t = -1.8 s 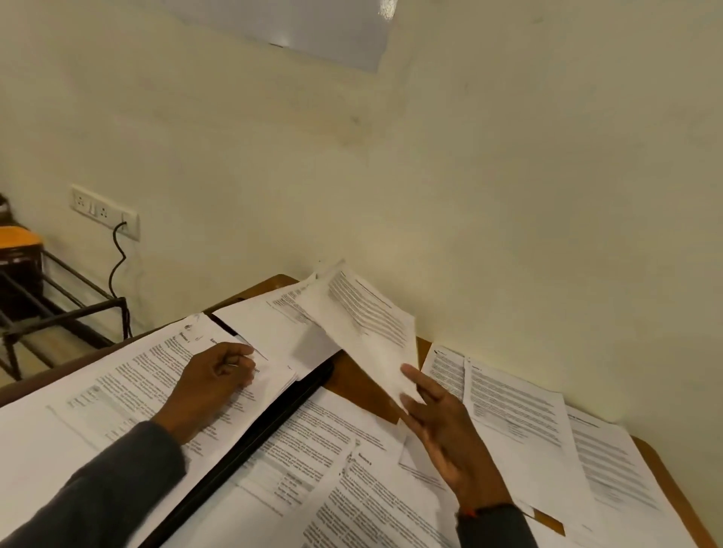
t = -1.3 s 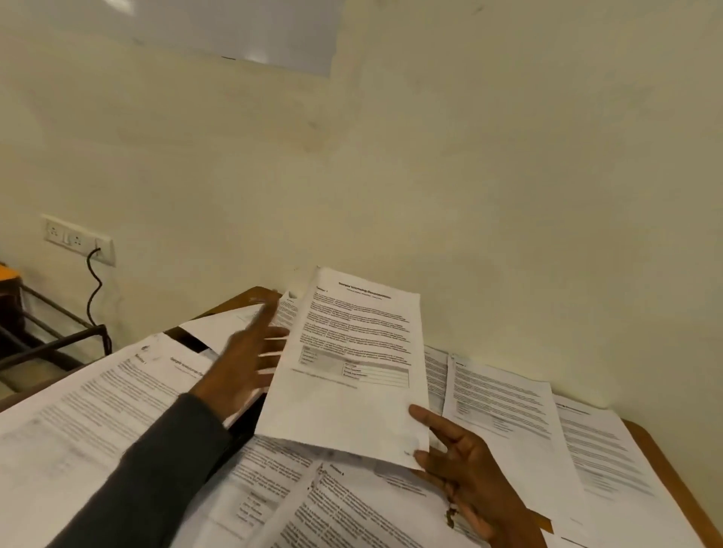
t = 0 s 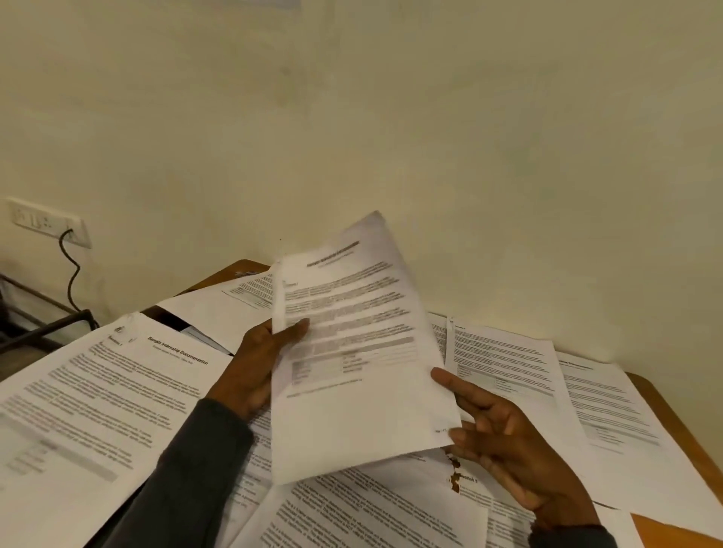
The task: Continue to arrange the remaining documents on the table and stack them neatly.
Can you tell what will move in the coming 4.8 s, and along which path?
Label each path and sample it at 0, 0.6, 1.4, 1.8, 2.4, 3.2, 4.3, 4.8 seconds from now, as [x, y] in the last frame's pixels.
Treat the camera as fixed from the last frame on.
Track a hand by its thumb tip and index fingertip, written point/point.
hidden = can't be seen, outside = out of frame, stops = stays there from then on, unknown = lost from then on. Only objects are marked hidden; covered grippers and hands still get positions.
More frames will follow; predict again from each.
stack of printed documents: [356, 353] [304, 314] [203, 287] [264, 296] [363, 375] [378, 384] stops
printed paper sheet: [226, 308] [226, 308] [272, 306] [371, 377] [466, 381] [467, 395] hidden hidden
left hand: [309, 328]/[315, 318] [262, 302]/[264, 292] [229, 287]/[231, 304] [266, 313]/[273, 316] [328, 338]/[329, 333] [340, 335]/[342, 338] [345, 345]/[346, 332] [347, 346]/[346, 334]
right hand: [446, 440]/[431, 376] [441, 375]/[438, 349] [300, 302]/[310, 305] [427, 388]/[426, 359] [462, 397]/[461, 363] [464, 383]/[435, 372] [442, 443]/[438, 387] [496, 404]/[502, 386]

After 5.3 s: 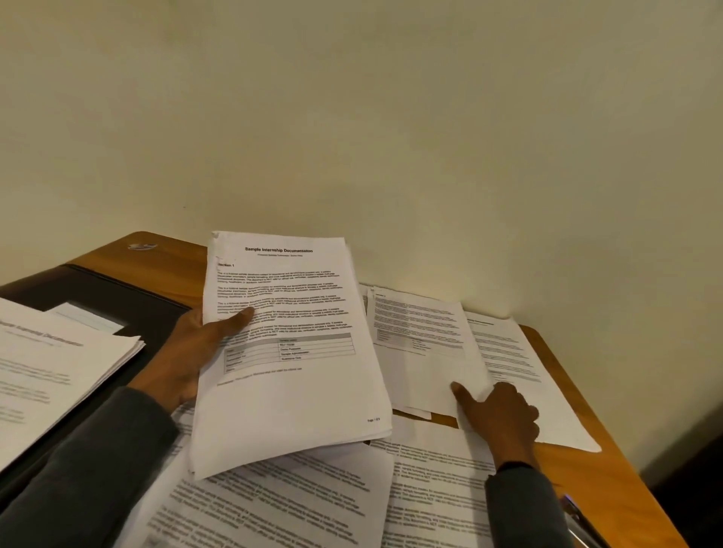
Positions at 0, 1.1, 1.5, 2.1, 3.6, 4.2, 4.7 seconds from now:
stack of printed documents: [288, 348] [290, 326] [287, 330] [301, 346] [232, 281] [225, 276] [214, 273]
printed paper sheet: [427, 350] [375, 280] [373, 291] hidden hidden hidden hidden
printed paper sheet: [405, 317] [405, 317] [405, 317] [405, 317] [405, 317] [369, 343] [381, 314]
left hand: [254, 315]/[256, 302] [242, 300]/[250, 295] [244, 303]/[249, 296] [260, 306]/[265, 299] [205, 290]/[215, 268] [194, 287]/[200, 263] [196, 288]/[202, 268]
right hand: [457, 381]/[492, 392] [401, 334]/[410, 327] [381, 362]/[379, 333] [354, 365]/[357, 341] [394, 374]/[443, 382] [403, 369]/[425, 382] [435, 342]/[437, 349]

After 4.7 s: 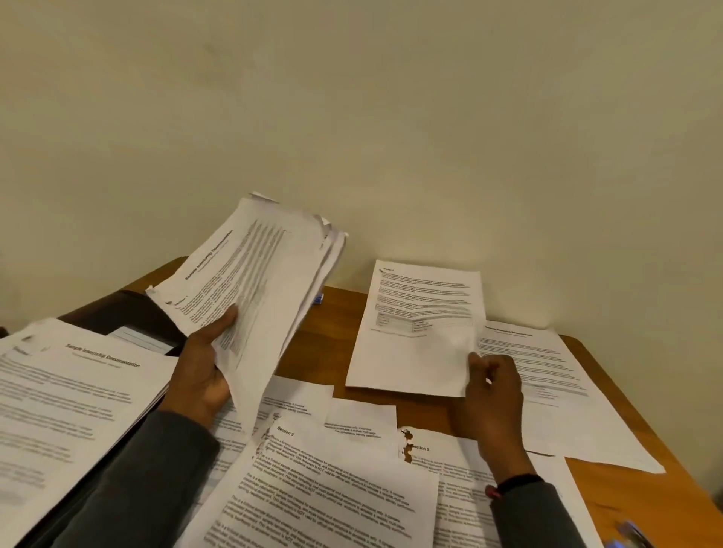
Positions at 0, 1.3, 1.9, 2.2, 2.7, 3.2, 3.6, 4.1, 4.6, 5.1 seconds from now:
stack of printed documents: [254, 294] [323, 350] [311, 319] [328, 308] [382, 319] [381, 322] [382, 329] [383, 323] [377, 318] [377, 386]
printed paper sheet: [418, 330] [385, 315] hidden hidden hidden hidden hidden hidden hidden hidden
left hand: [238, 308]/[244, 290] [294, 334]/[293, 319] [277, 318]/[275, 301] [291, 324]/[286, 294] [282, 327]/[273, 302] [291, 323]/[276, 301] [305, 336]/[298, 315] [304, 334]/[304, 321] [289, 327]/[291, 312] [295, 372]/[304, 354]
right hand: [472, 356]/[475, 363] [416, 360]/[422, 340] [398, 347]/[386, 337] [388, 355]/[413, 329] [455, 343]/[495, 313] [459, 345]/[482, 321] [443, 359]/[475, 330] [440, 359]/[467, 334] [456, 360]/[468, 335] [457, 366]/[451, 353]

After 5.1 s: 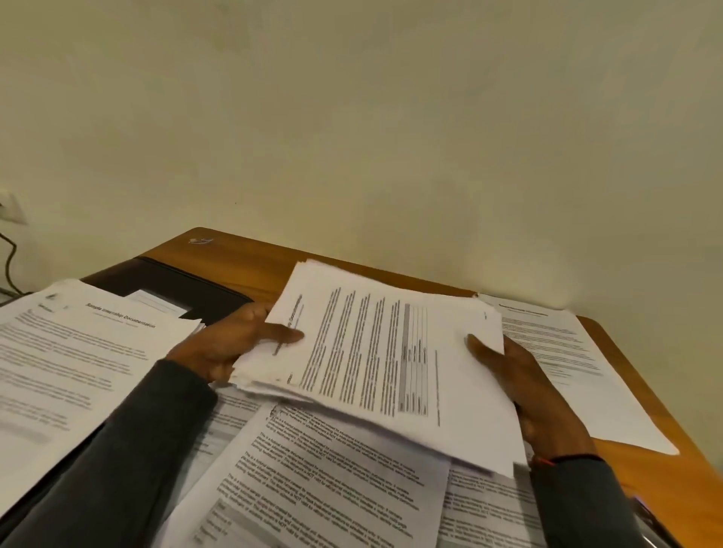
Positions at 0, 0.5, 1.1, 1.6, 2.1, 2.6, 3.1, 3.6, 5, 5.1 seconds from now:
stack of printed documents: [384, 356] [382, 388] [378, 382] [408, 255] [409, 270] [420, 257] [375, 441] outside [442, 440] [435, 421]
left hand: [303, 338]/[312, 322] [309, 354]/[321, 335] [306, 348]/[318, 327] [323, 257]/[325, 245] [340, 296]/[338, 274] [333, 263]/[334, 258] [254, 396]/[268, 390] [264, 464]/[292, 416] [355, 496]/[354, 384] [347, 463]/[348, 406]
right hand: [466, 338]/[461, 326] [493, 315]/[500, 307] [498, 321]/[498, 319] [451, 326]/[472, 302] [457, 328]/[478, 313] [474, 322]/[488, 305] [502, 474]/[503, 431] outside/[588, 487] [494, 523]/[504, 441] [478, 510]/[498, 452]

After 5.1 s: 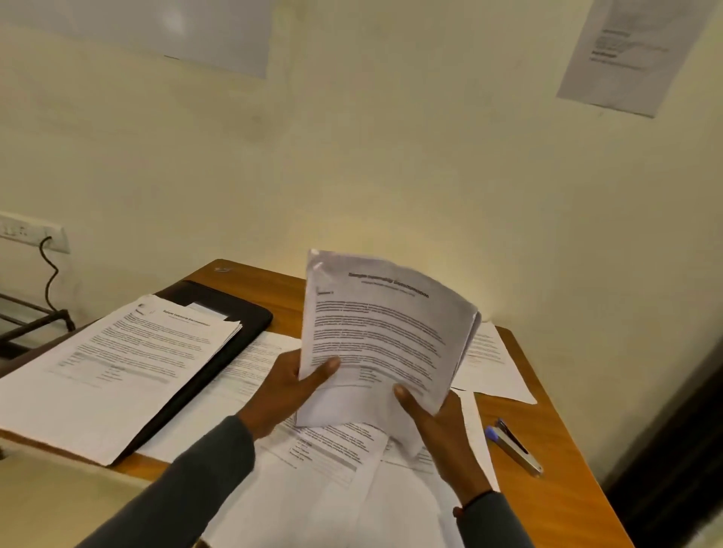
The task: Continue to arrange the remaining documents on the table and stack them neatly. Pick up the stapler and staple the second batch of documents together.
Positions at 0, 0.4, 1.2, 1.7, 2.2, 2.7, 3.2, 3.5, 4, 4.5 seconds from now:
stack of printed documents: [378, 350] [362, 373] [322, 435] [345, 429] [347, 398] [356, 376] [334, 396] [337, 393] [350, 385] [348, 401]
blue and silver stapler: [515, 447] [515, 447] [515, 447] [515, 447] [515, 447] [515, 447] [506, 439] [512, 433] [438, 455] [434, 446]
left hand: [342, 356]/[341, 344] [331, 342]/[335, 335] [300, 416]/[313, 398] [313, 430]/[334, 409] [189, 336]/[252, 345] [359, 396]/[345, 368] [340, 411]/[330, 378] [338, 414]/[330, 389] [330, 397]/[329, 375] [335, 418]/[325, 372]
right hand: [397, 389]/[410, 370] [440, 334]/[431, 325] [434, 382]/[439, 357] [438, 374]/[437, 335] [438, 354]/[440, 333] [422, 402]/[435, 393] [496, 434]/[507, 427] [507, 419]/[506, 420] [437, 413]/[409, 422] [427, 410]/[419, 411]

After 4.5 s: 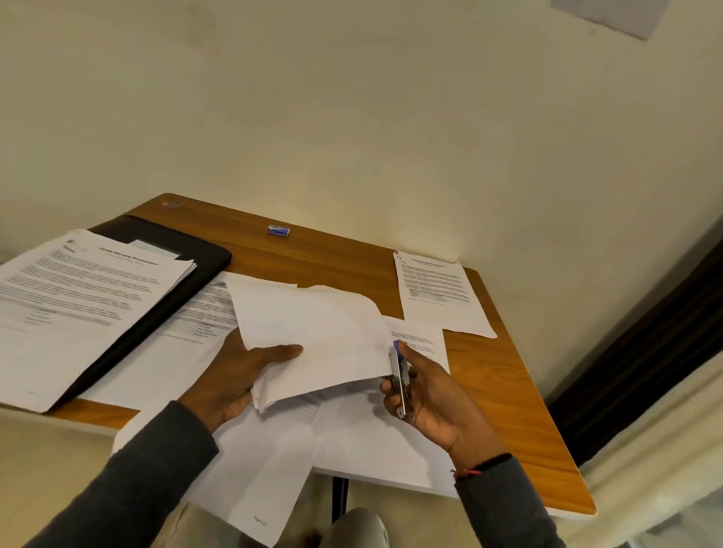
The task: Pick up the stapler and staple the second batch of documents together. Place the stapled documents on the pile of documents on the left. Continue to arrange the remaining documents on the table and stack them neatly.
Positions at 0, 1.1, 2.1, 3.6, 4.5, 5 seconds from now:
stack of printed documents: [314, 339] [299, 325] [294, 258] [78, 311] stops
printed paper sheet: [441, 294] [441, 294] [441, 294] [441, 294] [438, 290] [452, 258]
blue and silver stapler: [401, 379] [473, 377] hidden [483, 390] stops
left hand: [298, 355]/[289, 311] [275, 349]/[276, 308] [158, 185]/[210, 208] [38, 275]/[10, 240] [284, 326]/[282, 313] [282, 328]/[281, 318]
right hand: [395, 345]/[387, 346] [453, 371]/[459, 379] [336, 226]/[338, 216] [129, 327]/[175, 312] [454, 318]/[492, 320] [467, 282]/[474, 278]

